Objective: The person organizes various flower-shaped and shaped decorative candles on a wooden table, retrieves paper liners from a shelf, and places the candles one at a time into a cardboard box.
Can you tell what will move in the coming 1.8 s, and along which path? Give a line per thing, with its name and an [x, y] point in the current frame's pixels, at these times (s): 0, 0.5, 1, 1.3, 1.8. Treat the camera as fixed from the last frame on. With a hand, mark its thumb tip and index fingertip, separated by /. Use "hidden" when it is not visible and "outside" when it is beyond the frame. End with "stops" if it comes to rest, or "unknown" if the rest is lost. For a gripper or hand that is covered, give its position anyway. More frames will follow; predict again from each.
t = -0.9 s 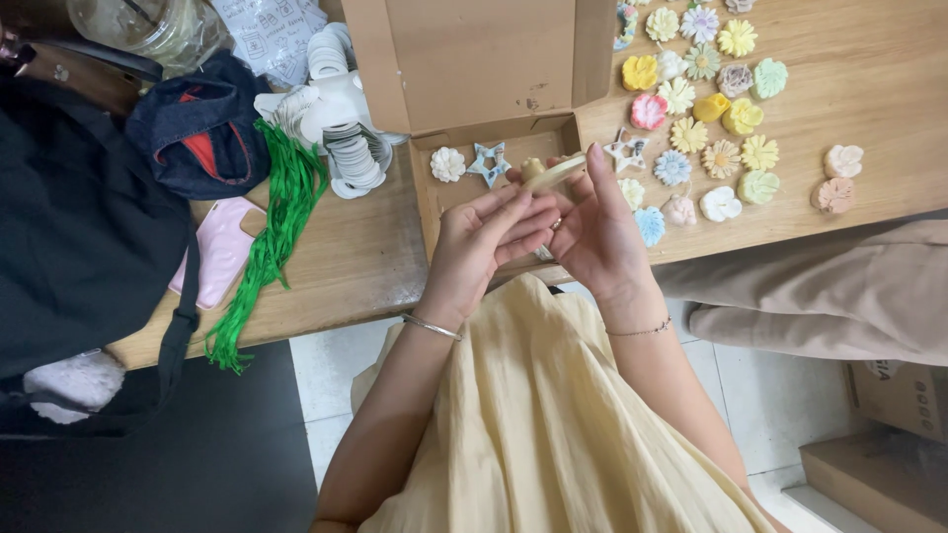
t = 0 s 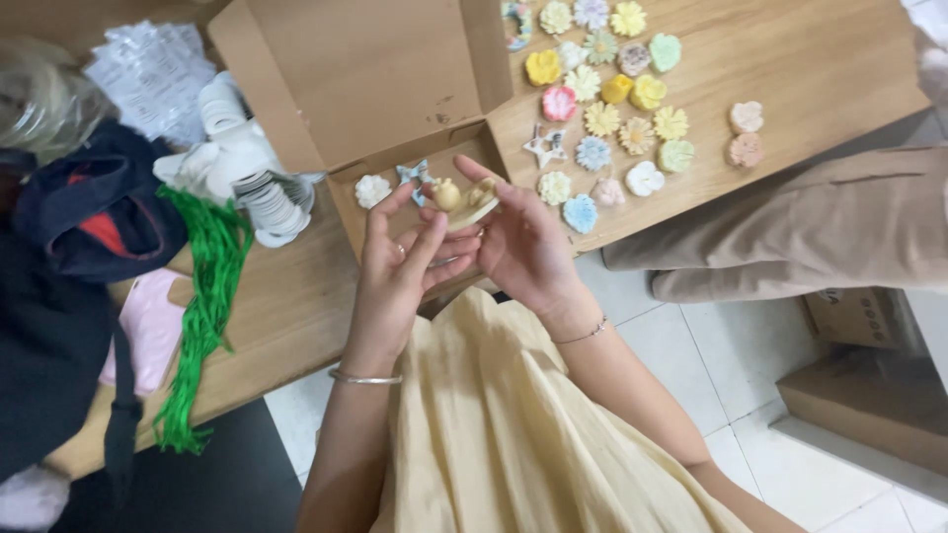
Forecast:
round cream candle with small raised figures: [464, 206] [479, 184] [670, 104] [697, 76] [671, 89]
left hand: [433, 220]/[420, 190] [473, 220]/[420, 174] [479, 240]/[466, 209] [480, 229]/[473, 211] [540, 203]/[533, 192]
right hand: [510, 181]/[460, 165] [524, 197]/[498, 190] [689, 117]/[676, 116] [715, 84]/[707, 82] [694, 92]/[693, 89]

